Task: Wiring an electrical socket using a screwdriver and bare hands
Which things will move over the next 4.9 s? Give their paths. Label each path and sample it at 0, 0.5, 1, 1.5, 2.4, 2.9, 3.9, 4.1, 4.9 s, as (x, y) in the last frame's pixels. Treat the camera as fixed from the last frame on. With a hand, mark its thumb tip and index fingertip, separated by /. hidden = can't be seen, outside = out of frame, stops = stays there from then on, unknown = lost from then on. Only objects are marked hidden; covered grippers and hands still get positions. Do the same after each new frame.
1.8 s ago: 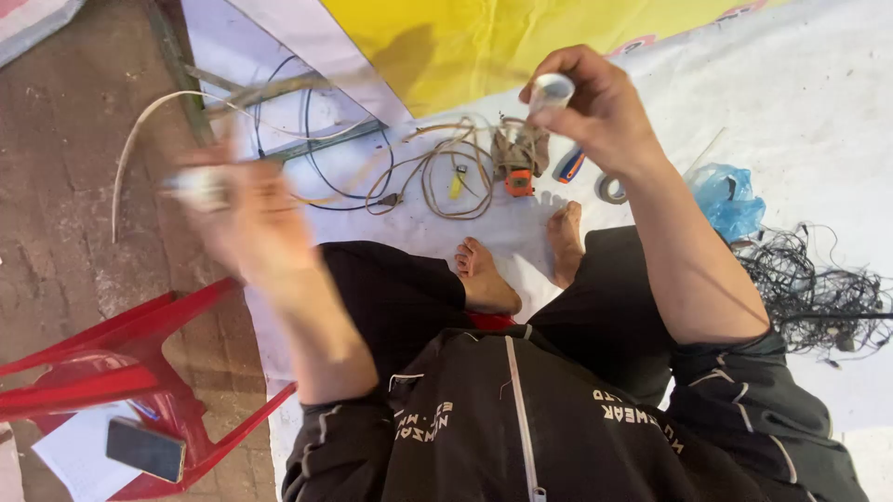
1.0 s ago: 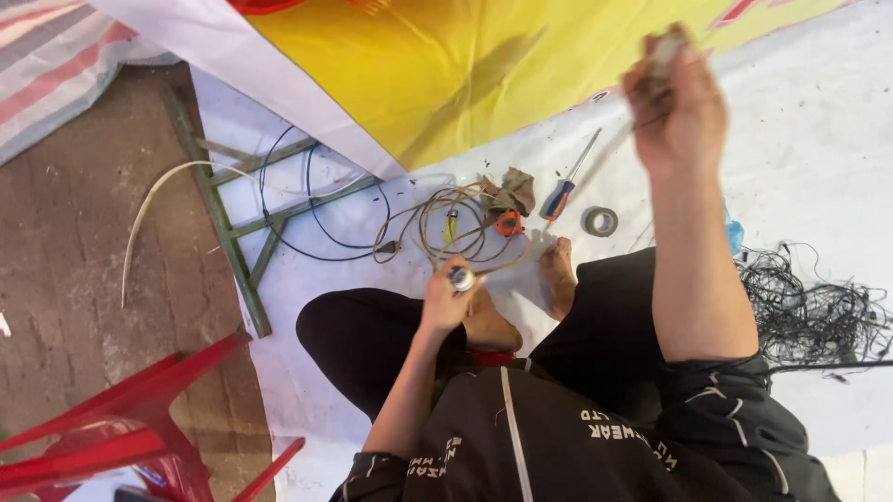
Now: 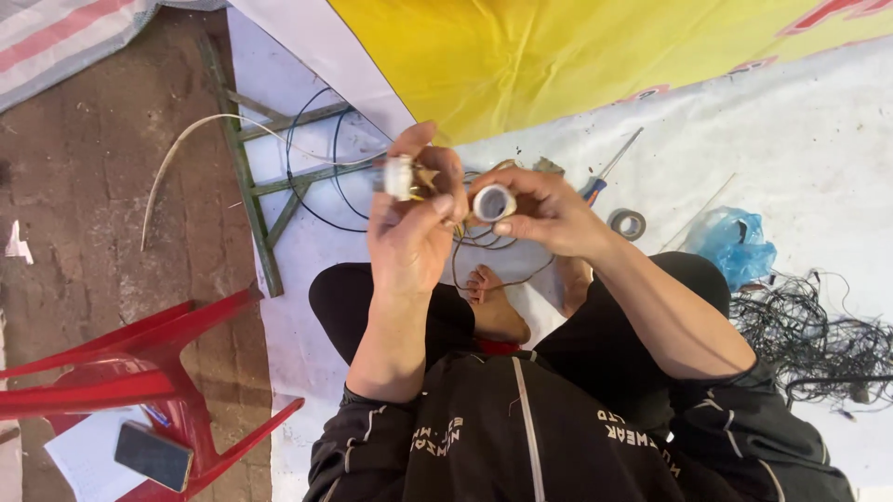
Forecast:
white lamp socket core: (400, 177) (455, 199) (500, 229) (459, 198) (448, 181) (425, 198) (476, 211) (471, 209) (442, 204)
white socket cover cap: (493, 204) (539, 189) (527, 201) (525, 192) (514, 196) hidden hidden hidden hidden
blue and orange screwdriver: (606, 170) (606, 170) (606, 170) (606, 170) (606, 170) (609, 172) (635, 177) (621, 153) (638, 159)
tan electrical cord: (481, 237) (482, 208) (468, 202) (468, 204) (476, 199) (490, 198) (534, 188) (509, 198) (481, 200)
left hand: (452, 200)/(426, 128) (457, 218)/(448, 167) (495, 250)/(485, 209) (450, 217)/(454, 175) (435, 197)/(436, 161) (418, 210)/(423, 179) (458, 217)/(474, 197) (448, 213)/(473, 196) (422, 211)/(442, 180)
right hand: (498, 230)/(476, 190) (531, 222)/(535, 172) (529, 227)/(527, 183) (523, 215)/(517, 174) (514, 201)/(506, 175) (582, 178)/(585, 167) (606, 199)/(612, 194) (636, 174)/(646, 157) (736, 132)/(736, 108)

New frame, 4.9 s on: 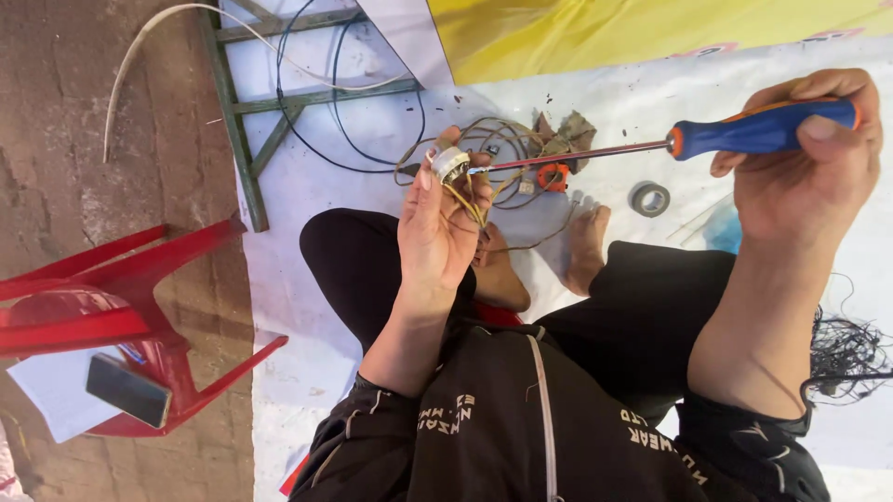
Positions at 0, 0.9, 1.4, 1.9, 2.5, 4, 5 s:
white lamp socket core: (449, 163) (450, 169) (455, 163) (484, 153) (479, 156) (425, 156) (435, 155)
blue and orange screwdriver: (684, 141) (695, 140) (719, 174) (559, 170) (563, 170) (703, 135) (656, 124)
tan electrical cord: (495, 165) (486, 158) (493, 153) (507, 134) (518, 130) (489, 151) (490, 150)
left hand: (426, 169)/(452, 132) (431, 181)/(446, 130) (437, 179)/(451, 150) (467, 173)/(472, 140) (465, 174)/(461, 132) (409, 170)/(406, 130) (409, 169)/(419, 128)
right hand: (812, 129)/(818, 98) (834, 121)/(828, 93) (832, 114)/(817, 117) (504, 179)/(518, 155) (512, 172)/(518, 150) (830, 132)/(787, 83) (828, 88)/(767, 74)

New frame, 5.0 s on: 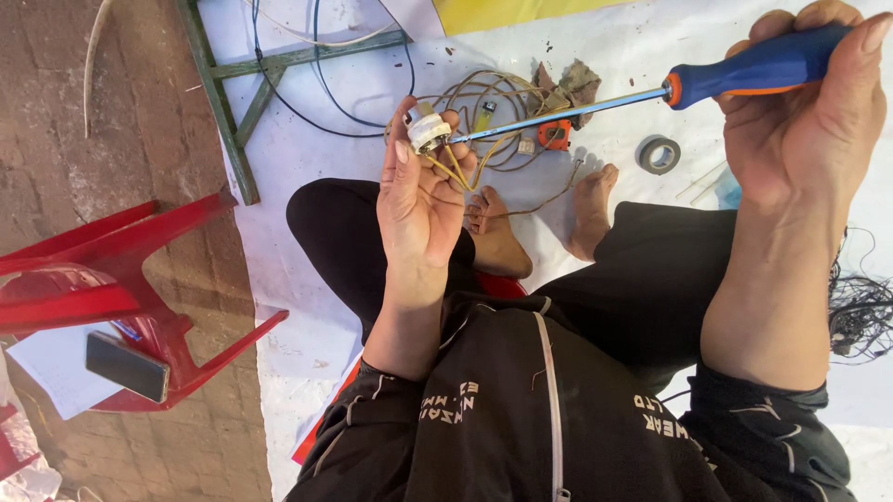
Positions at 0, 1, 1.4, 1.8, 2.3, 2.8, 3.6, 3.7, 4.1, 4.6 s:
white lamp socket core: (427, 130) (404, 136) (398, 139) (403, 141) (410, 144) (417, 146) (419, 145) (420, 145) (423, 143) (383, 130)
blue and orange screwdriver: (677, 88) (636, 119) (617, 124) (594, 140) (587, 140) (585, 141) (585, 142) (586, 142) (595, 130) (539, 157)
left hand: (398, 147)/(408, 99) (379, 154)/(383, 107) (374, 158)/(379, 119) (384, 160)/(384, 121) (388, 164)/(390, 124) (398, 166)/(396, 128) (400, 168)/(400, 127) (401, 165)/(399, 126) (409, 166)/(401, 128) (379, 154)/(365, 143)
right hand: (891, 40)/(813, 25) (722, 130)/(736, 78) (691, 169)/(704, 93) (636, 160)/(641, 122) (620, 150)/(635, 120) (606, 152)/(618, 122) (603, 170)/(590, 117) (606, 166)/(594, 125) (605, 148)/(616, 108) (565, 200)/(548, 156)

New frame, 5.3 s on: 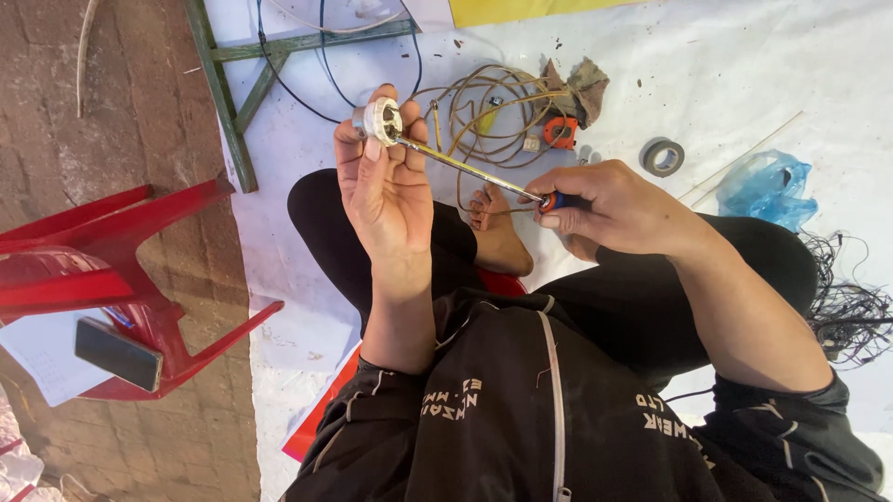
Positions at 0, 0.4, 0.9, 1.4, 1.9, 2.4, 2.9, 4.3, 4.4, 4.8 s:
white lamp socket core: (380, 121) (375, 123) (364, 120) (362, 118) (372, 120) (385, 127) (387, 127) (444, 135) (423, 131) (406, 130)
blue and orange screwdriver: (513, 188) (523, 202) (516, 210) (504, 164) (511, 186) (506, 181) (511, 186) (571, 131) (570, 131) (502, 187)
tan electrical cord: (488, 119) (488, 118) (490, 117) (497, 112) (496, 116) (499, 116) stops
left hand: (373, 141)/(363, 131) (378, 146)/(362, 132) (380, 144)/(349, 143) (376, 143)/(346, 145) (386, 146)/(355, 146) (407, 149)/(370, 153) (399, 151)/(370, 154) (457, 157)/(432, 105) (436, 151)/(406, 104) (427, 156)/(391, 111)
right hand: (545, 224)/(531, 206) (542, 230)/(536, 232) (535, 230)/(507, 227) (535, 190)/(535, 158) (532, 214)/(536, 194) (538, 195)/(541, 201) (536, 202)/(542, 198) (561, 141)/(531, 123) (574, 139)/(529, 128) (515, 205)/(499, 205)

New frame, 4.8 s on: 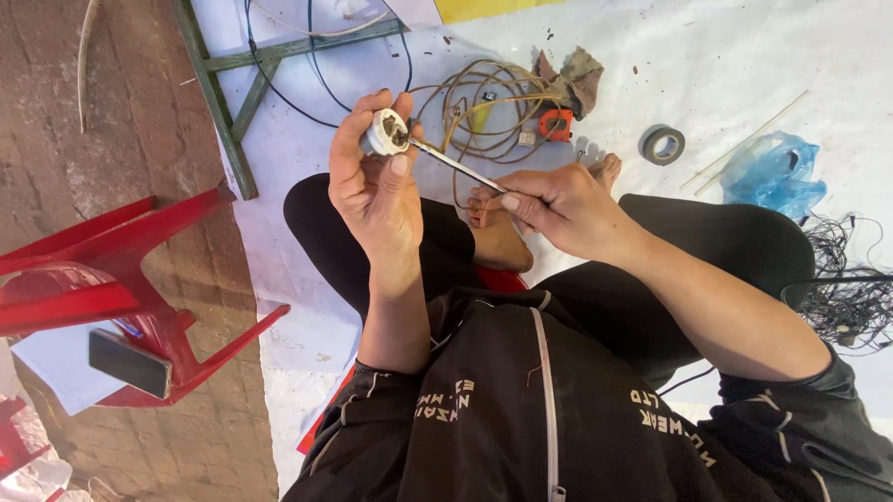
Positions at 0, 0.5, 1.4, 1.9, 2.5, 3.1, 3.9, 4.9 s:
white lamp socket core: (386, 132) (381, 134) (398, 143) (400, 143) (404, 148) (414, 150) (420, 146) (463, 156)
blue and orange screwdriver: (491, 184) (489, 183) (492, 183) (497, 177) (492, 187) (492, 183) (548, 162) (568, 174)
left hand: (409, 157)/(370, 115) (404, 158)/(364, 115) (421, 158)/(391, 122) (422, 157)/(393, 121) (428, 161)/(401, 127) (436, 164)/(409, 129) (441, 162)/(415, 123) (465, 179)/(453, 131)
right hand: (504, 201)/(489, 202) (502, 202)/(481, 198) (505, 196)/(510, 221) (504, 193)/(514, 196) (499, 204)/(503, 206) (505, 185)/(500, 205) (493, 194)/(512, 165) (502, 181)/(509, 170)

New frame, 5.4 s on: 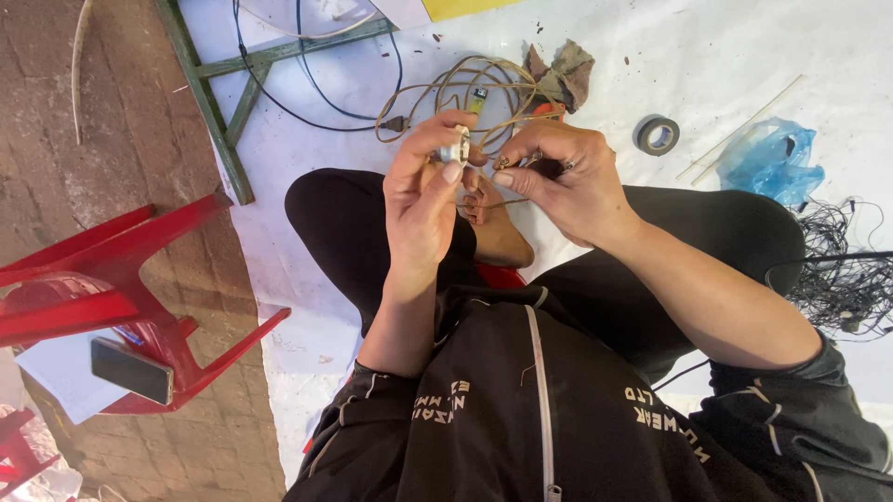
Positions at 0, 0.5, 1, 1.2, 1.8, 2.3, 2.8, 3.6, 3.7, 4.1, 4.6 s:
white lamp socket core: (455, 149) (457, 161) (459, 156) (468, 164) (497, 190) (456, 162) (458, 155) (383, 152) (390, 151) (421, 166) (432, 157)
blue and orange screwdriver: (555, 165) (567, 159) (571, 160) (585, 146) (572, 132) (610, 158) (597, 190) (634, 114) (619, 125) hidden hidden
left hand: (456, 164)/(457, 134) (443, 183)/(441, 133) (442, 179)/(446, 127) (454, 186)/(465, 128) (487, 208)/(499, 167) (455, 184)/(453, 140) (469, 178)/(447, 139) (381, 177)/(368, 138) (386, 173)/(376, 135) (423, 186)/(409, 148) (420, 171)/(421, 141)
right hand: (490, 176)/(500, 168) (502, 169)/(514, 157) (504, 173)/(517, 162) (509, 165)/(522, 151) (527, 140)/(528, 100) (517, 169)/(519, 162) (516, 173)/(522, 185) (648, 53)/(621, 59) (613, 47)/(602, 50) (537, 147)/(548, 139) (525, 155)/(542, 153)

